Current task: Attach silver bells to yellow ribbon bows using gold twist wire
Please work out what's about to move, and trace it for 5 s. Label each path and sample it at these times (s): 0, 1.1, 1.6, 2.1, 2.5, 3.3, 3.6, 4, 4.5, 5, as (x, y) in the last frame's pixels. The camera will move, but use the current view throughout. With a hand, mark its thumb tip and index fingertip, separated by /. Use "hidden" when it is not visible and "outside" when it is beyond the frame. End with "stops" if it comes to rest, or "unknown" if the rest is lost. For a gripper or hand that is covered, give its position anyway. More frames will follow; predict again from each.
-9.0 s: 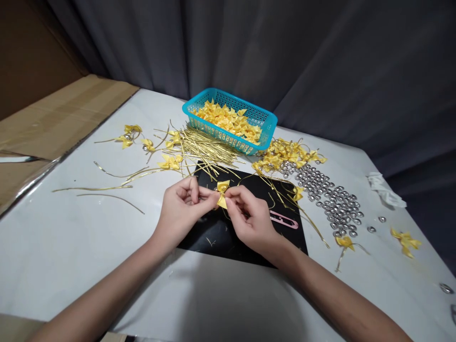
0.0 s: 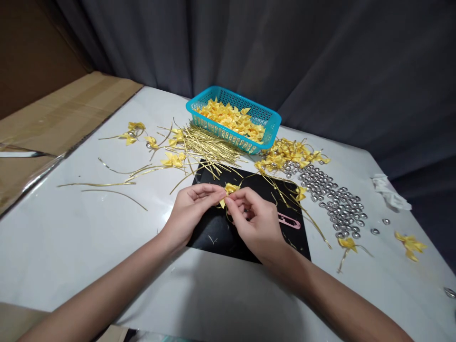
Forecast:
yellow ribbon bow: (228, 192) (231, 198) (243, 217) (228, 195) (244, 220) (224, 191) (223, 190) (223, 191) stops
gold twist wire: (228, 215) (239, 204) (240, 198) (239, 198) (238, 203) (223, 211) (224, 210) (222, 211) (220, 219) (221, 220)
left hand: (227, 192)/(224, 192) (229, 196)/(228, 198) (240, 214)/(241, 216) (229, 193)/(225, 192) (239, 216)/(242, 218) (225, 191)/(224, 185) (224, 189)/(223, 184) (224, 189)/(223, 185) (224, 191)/(222, 189) (226, 191)/(224, 190)
right hand: (227, 201)/(229, 206) (246, 201)/(243, 204) (246, 182)/(245, 185) (248, 194)/(245, 196) (241, 193)/(240, 196) (230, 211)/(225, 214) (232, 209)/(227, 211) (229, 212)/(222, 214) (218, 202)/(219, 208) (216, 202)/(220, 209)

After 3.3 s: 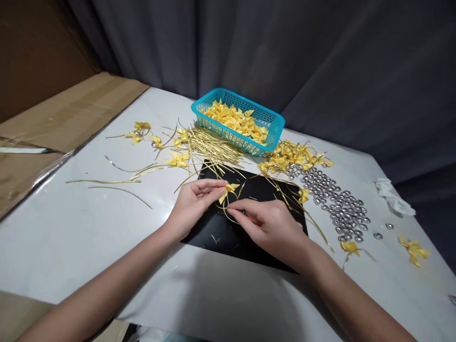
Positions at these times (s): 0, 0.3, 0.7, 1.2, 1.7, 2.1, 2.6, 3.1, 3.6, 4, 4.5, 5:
yellow ribbon bow: (228, 191) (227, 190) (227, 191) (228, 193) (230, 193) (223, 186) (231, 195) (245, 219) (228, 194) (226, 192) (230, 194) (232, 192)
gold twist wire: (227, 211) (228, 210) (226, 211) (224, 218) (225, 219) (231, 203) (237, 208) (240, 202) (236, 207) (223, 209) (222, 211) (227, 212)
left hand: (230, 190)/(228, 185) (229, 188)/(227, 184) (229, 189)/(227, 185) (228, 191)/(226, 189) (230, 191)/(228, 190) (223, 185)/(201, 181) (226, 193)/(205, 193) (240, 215)/(221, 210) (227, 191)/(201, 189) (224, 190)/(199, 189) (227, 192)/(205, 190) (231, 197)/(211, 190)
right hand: (234, 210)/(229, 214) (236, 209)/(230, 210) (232, 212)/(226, 214) (222, 201)/(222, 208) (220, 202)/(224, 209) (238, 199)/(238, 207) (248, 213)/(244, 218) (246, 191)/(244, 193) (246, 209)/(241, 213) (226, 216)/(224, 214) (228, 207)/(224, 207) (234, 203)/(233, 211)

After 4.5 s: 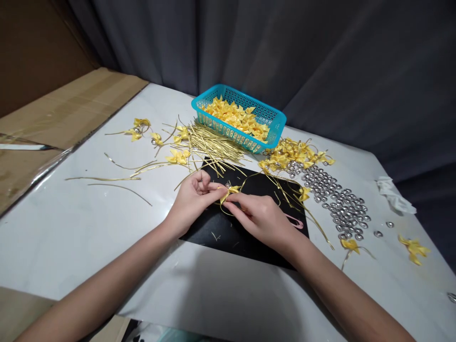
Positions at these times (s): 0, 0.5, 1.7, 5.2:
yellow ribbon bow: (231, 191) (233, 190) (238, 192) (235, 208)
gold twist wire: (223, 209) (228, 210) (231, 199) (317, 190)
left hand: (228, 189)/(205, 187) (232, 194)/(212, 187) (234, 199)/(214, 193) (227, 212)/(216, 204)
right hand: (229, 204)/(225, 205) (235, 201)/(234, 208) (235, 205)/(240, 219) unknown

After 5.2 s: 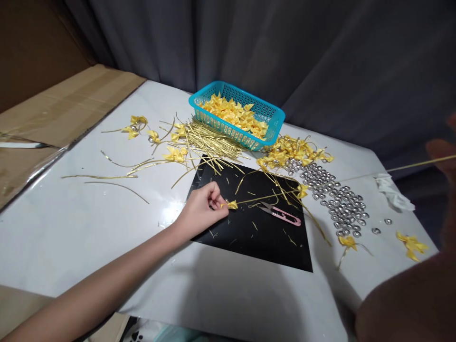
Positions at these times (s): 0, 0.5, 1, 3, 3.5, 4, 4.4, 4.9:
yellow ribbon bow: (232, 205) (233, 206) (235, 216) (235, 211) (230, 199) (230, 192) stops
gold twist wire: (313, 186) (320, 204) (292, 195) (300, 199) (313, 209) (276, 230) (238, 222) (231, 209)
left hand: (224, 209)/(213, 202) (225, 209)/(213, 202) (228, 217)/(227, 211) (230, 211)/(232, 213) (229, 201)/(225, 198) (230, 194)/(227, 199) (230, 196)/(231, 198) (230, 194)/(232, 194)

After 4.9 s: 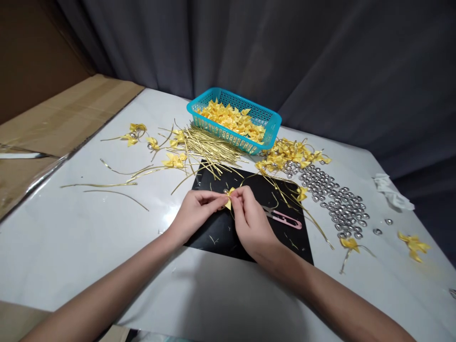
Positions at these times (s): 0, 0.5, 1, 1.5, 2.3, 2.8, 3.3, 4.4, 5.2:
yellow ribbon bow: (229, 198) (228, 196) (230, 194) (227, 195) (211, 180) (225, 192) (246, 225) (229, 197) (227, 195)
gold twist wire: (232, 215) (233, 214) (225, 210) (219, 209) (231, 193) (233, 202) (238, 208) (240, 195) (224, 210)
left hand: (230, 199)/(232, 199) (229, 197)/(230, 199) (230, 198)/(232, 201) (229, 196)/(229, 200) (211, 178)/(210, 186) (222, 189)/(221, 197) (242, 221)/(239, 229) (229, 194)/(230, 200) (227, 191)/(225, 197)
right hand: (235, 197)/(232, 201) (239, 199)/(242, 201) (232, 198)/(238, 205) (228, 202)/(231, 208) (245, 198)/(244, 205) (248, 206)/(241, 208) (237, 194)/(235, 196) (251, 192)/(249, 196) (237, 218)/(242, 227)

